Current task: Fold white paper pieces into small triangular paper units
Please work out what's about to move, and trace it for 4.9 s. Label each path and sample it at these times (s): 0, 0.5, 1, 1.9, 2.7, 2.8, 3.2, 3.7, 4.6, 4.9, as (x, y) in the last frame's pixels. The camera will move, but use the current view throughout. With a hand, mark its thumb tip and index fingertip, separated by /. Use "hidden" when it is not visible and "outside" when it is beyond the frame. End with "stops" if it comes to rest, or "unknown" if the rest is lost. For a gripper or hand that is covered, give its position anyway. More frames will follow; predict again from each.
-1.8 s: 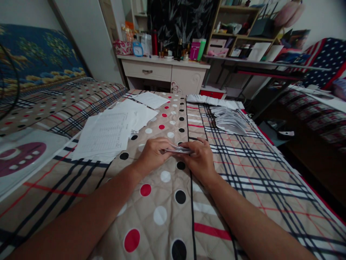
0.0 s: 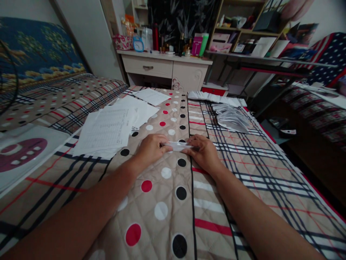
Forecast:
left hand: (171, 148)/(171, 149) (173, 147)/(166, 150) (170, 145)/(164, 145) (168, 141)/(167, 145) (167, 150)/(177, 143) (168, 150)/(177, 142) (172, 141)/(173, 143) (179, 147)/(178, 143) (175, 144)/(177, 144) (176, 144)/(176, 144)
right hand: (183, 150)/(185, 150) (184, 148)/(184, 149) (184, 147)/(192, 149) (191, 142)/(193, 141) (194, 150)/(186, 145) (193, 151)/(186, 144) (186, 144)/(190, 149) (181, 147)/(182, 149) stops

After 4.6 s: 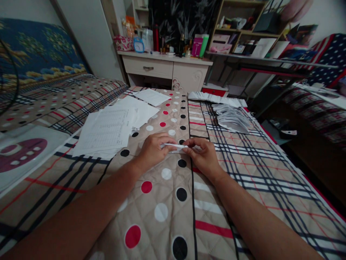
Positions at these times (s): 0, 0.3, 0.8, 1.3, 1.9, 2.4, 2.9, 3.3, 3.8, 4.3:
small folded white paper piece: (176, 146) (176, 145) (177, 146) (177, 149) (177, 152) (177, 153) (177, 151) (179, 146) (179, 142) (184, 145)
left hand: (175, 145)/(177, 145) (177, 145)/(177, 145) (180, 148)/(180, 147) (179, 147)/(180, 151) (173, 146)/(168, 153) (176, 151)/(161, 153) (176, 154)/(167, 154) (171, 147)/(172, 142) (174, 145)/(174, 137) (171, 144)/(174, 142)
right hand: (184, 148)/(183, 147) (183, 148)/(183, 147) (182, 147)/(183, 148) (181, 149)/(182, 152) (184, 146)/(186, 153) (183, 148)/(188, 151) (180, 154)/(186, 153) (188, 143)/(186, 142) (183, 146)/(185, 141) (195, 141)/(193, 140)

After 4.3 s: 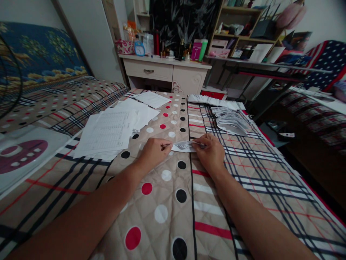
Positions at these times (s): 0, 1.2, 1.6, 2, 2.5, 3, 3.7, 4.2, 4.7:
small folded white paper piece: (184, 147) (229, 128) (230, 127) (230, 126) hidden hidden hidden hidden hidden
left hand: (171, 146)/(174, 144) (172, 148)/(172, 149) (172, 148)/(173, 148) (172, 148)/(173, 148) (172, 148)/(173, 148) (155, 166)/(160, 164) (126, 149)/(123, 148) (121, 145)/(116, 134) (101, 138)/(99, 129)
right hand: (195, 143)/(193, 142) (239, 132)/(237, 129) unknown

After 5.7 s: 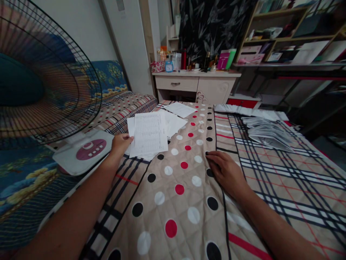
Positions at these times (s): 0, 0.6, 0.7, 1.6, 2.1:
white sheet with printed table: (150, 132) (157, 139) (165, 140) (203, 167) (205, 153)
left hand: (133, 138)/(132, 139) (142, 141)/(144, 129) (154, 146)/(161, 145) (190, 172)/(197, 172) (195, 150)/(191, 150)
right hand: (210, 161)/(204, 157) (211, 162)/(204, 158) (211, 162)/(205, 158) (224, 170)/(217, 170) (223, 160)/(224, 166)

